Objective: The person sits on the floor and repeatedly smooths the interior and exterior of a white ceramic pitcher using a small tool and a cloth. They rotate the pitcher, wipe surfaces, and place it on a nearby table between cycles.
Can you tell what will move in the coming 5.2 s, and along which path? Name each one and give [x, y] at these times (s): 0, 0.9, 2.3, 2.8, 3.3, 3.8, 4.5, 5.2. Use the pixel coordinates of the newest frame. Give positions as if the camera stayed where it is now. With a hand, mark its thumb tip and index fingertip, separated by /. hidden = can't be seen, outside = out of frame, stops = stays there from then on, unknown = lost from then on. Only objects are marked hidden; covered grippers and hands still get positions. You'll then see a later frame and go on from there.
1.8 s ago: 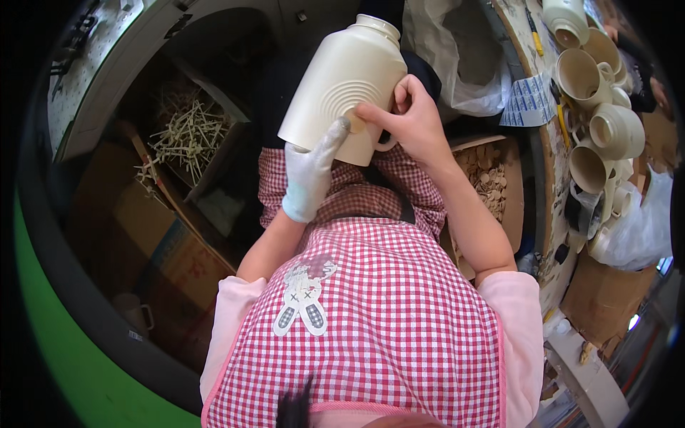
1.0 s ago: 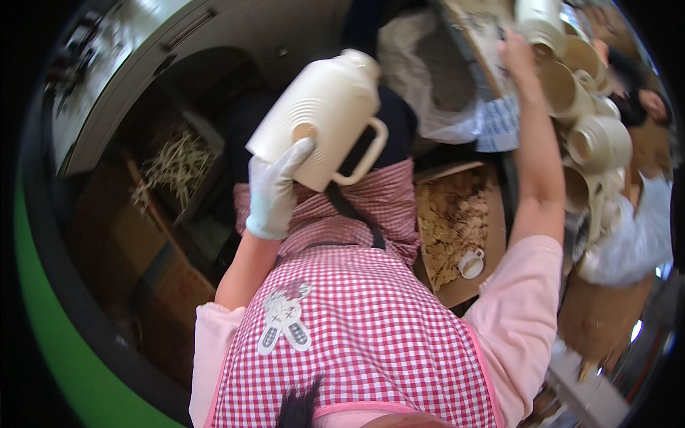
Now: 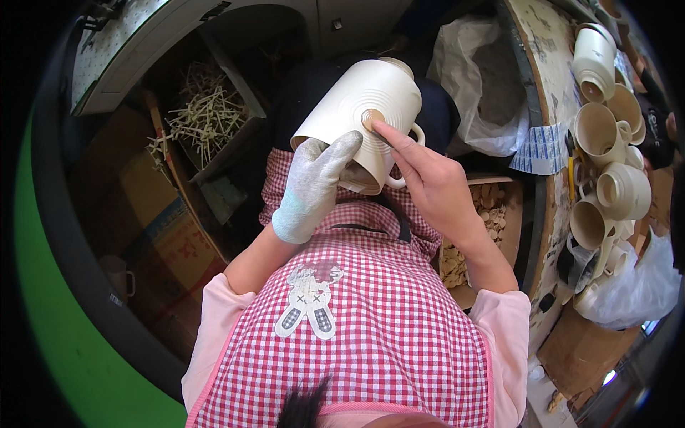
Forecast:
cream pitcher with handle: [359, 122] [354, 126] [342, 121] hidden hidden hidden hidden hidden
cream pitcher with handle: [116, 278] [116, 278] [116, 278] hidden hidden hidden [124, 244] [227, 177]
round tan disc: [372, 120] [377, 124] [328, 156] hidden hidden hidden hidden hidden
left hand: [348, 131]/[357, 127] [366, 138]/[369, 132] [283, 139]/[286, 116] unknown
right hand: [395, 156]/[378, 121] [401, 160]/[387, 129] [475, 66]/[449, 69] [541, 66]/[545, 55] [439, 88]/[436, 80] [426, 96]/[424, 88] [406, 142]/[403, 133] [334, 89]/[302, 96]

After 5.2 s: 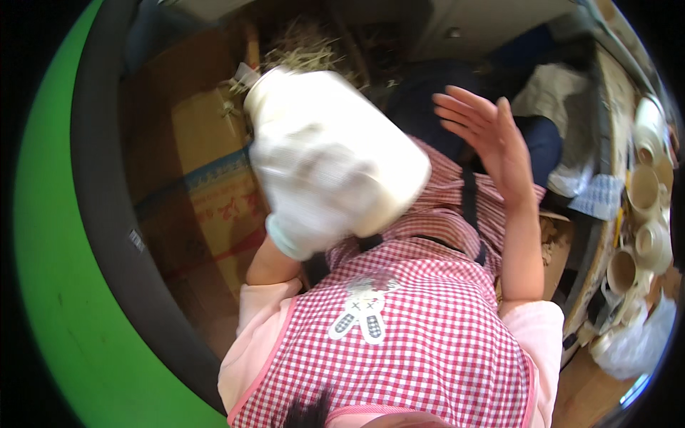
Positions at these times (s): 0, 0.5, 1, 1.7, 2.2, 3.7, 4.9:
cream pitcher with handle: [340, 148] [529, 209] [424, 118] [448, 153] [404, 160] [312, 106] [485, 112]
knife with black and yellow handle: hidden [650, 189] [621, 174] [514, 139] [472, 204] [625, 153] [625, 153]
left hand: [348, 185]/[339, 159] [527, 183]/[530, 144] [481, 197]/[484, 130] [454, 186]/[463, 151] [457, 224]/[456, 208] [310, 41]/[293, 33] [503, 179]/[536, 92]
right hand: [503, 97]/[452, 90] [538, 191]/[526, 161] [626, 142]/[620, 140] [505, 144]/[513, 130] [476, 201]/[495, 234] [553, 144]/[555, 142] [500, 168]/[499, 140]

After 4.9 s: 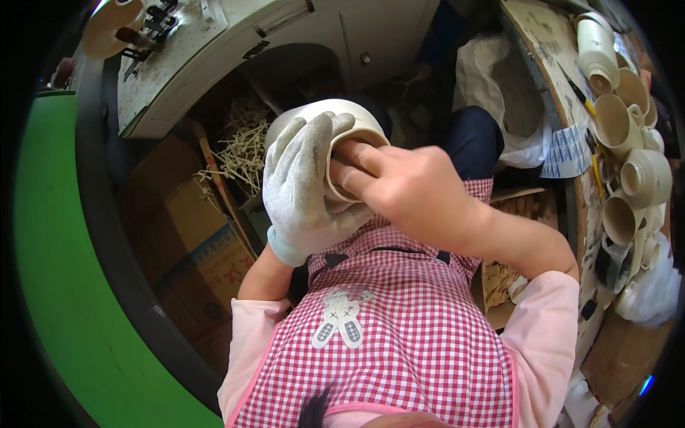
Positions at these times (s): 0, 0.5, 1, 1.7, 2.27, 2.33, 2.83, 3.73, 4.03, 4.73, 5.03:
cream pitcher with handle: [113, 27] [113, 27] [113, 27] [116, 13] outside outside hidden hidden hidden hidden hidden
cream pitcher with handle: [326, 150] [369, 131] [407, 148] [386, 157] [419, 147] [419, 147] [422, 128] [382, 132] [395, 144] [392, 136] [393, 136]
left hand: [376, 192]/[338, 120] [288, 132]/[265, 116] [358, 162]/[375, 133] [359, 164]/[381, 139] [362, 162]/[387, 147] [363, 160]/[389, 147] [372, 140]/[390, 139] [327, 170]/[334, 149] [349, 174]/[358, 154] [385, 175]/[386, 159] [392, 183]/[393, 168]
right hand: [362, 185]/[343, 167] [444, 92]/[435, 98] [496, 66]/[487, 62] outside unknown

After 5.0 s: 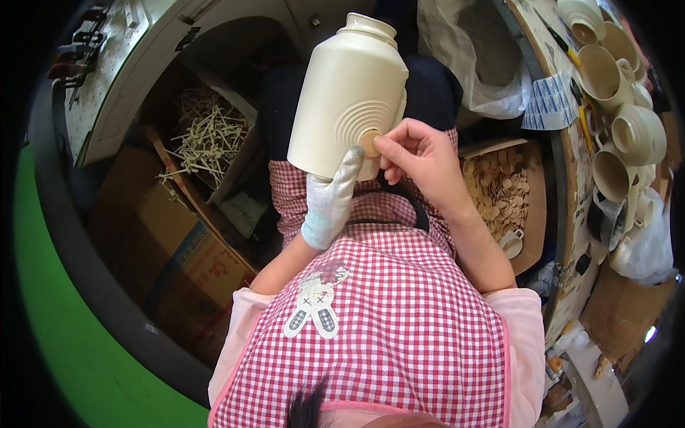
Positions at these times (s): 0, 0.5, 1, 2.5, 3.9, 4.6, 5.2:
cream pitcher with handle: [349, 101] [351, 105] [349, 101] [317, 93] [173, 122] hidden hidden
knife with black and yellow handle: hidden hidden hidden hidden [364, 14] [416, 76] [422, 126]
round tan disc: [370, 142] [371, 144] [350, 136] [330, 90] [235, 167] hidden hidden
left hand: [354, 154]/[353, 136] [358, 149]/[349, 129] [350, 147]/[340, 120] [308, 111]/[318, 92] [135, 168]/[129, 134] unknown
right hand: [380, 140]/[382, 145] [378, 139]/[394, 146] [360, 134]/[394, 121] [378, 121]/[337, 89] outside [394, 27]/[374, 45] [389, 109]/[369, 108]

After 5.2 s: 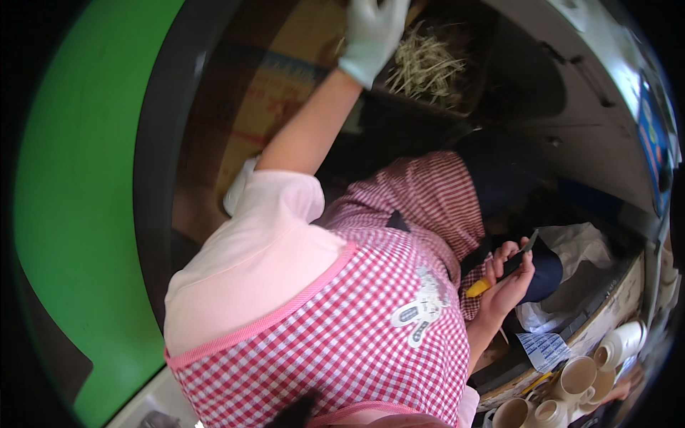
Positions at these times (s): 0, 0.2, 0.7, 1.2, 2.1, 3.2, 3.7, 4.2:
cream pitcher with handle: [239, 190] [239, 190] [265, 164] [519, 316] [549, 327] [520, 107] [583, 199] [625, 201]
knife with black and yellow handle: [505, 267] [459, 265] [471, 259] [532, 326] [495, 303] [597, 345] [584, 345] [584, 345]
left hand: outside [301, 120]/[286, 105] [290, 138]/[280, 126] [468, 310]/[503, 297] [467, 297]/[506, 295] [437, 1]/outside [550, 98]/[515, 21] [587, 185]/[559, 61]
right hand: [529, 254]/[523, 235] [475, 257]/[470, 240] [480, 256]/[482, 233] [530, 343]/[530, 326] [507, 322]/[487, 332] [592, 336]/[597, 339] [555, 273]/[558, 270] [558, 280]/[559, 277]

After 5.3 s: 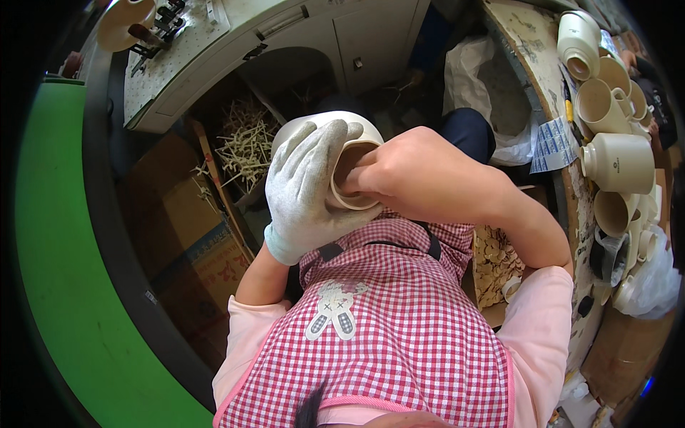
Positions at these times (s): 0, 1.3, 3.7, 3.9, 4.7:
cream pitcher with handle: [126, 21] [126, 21] hidden outside hidden
cream pitcher with handle: [330, 158] [380, 118] hidden hidden [403, 166]
left hand: [376, 197]/[346, 123] [300, 151]/[326, 136] unknown
right hand: [378, 194]/[354, 182] [475, 69]/[463, 82] outside outside outside

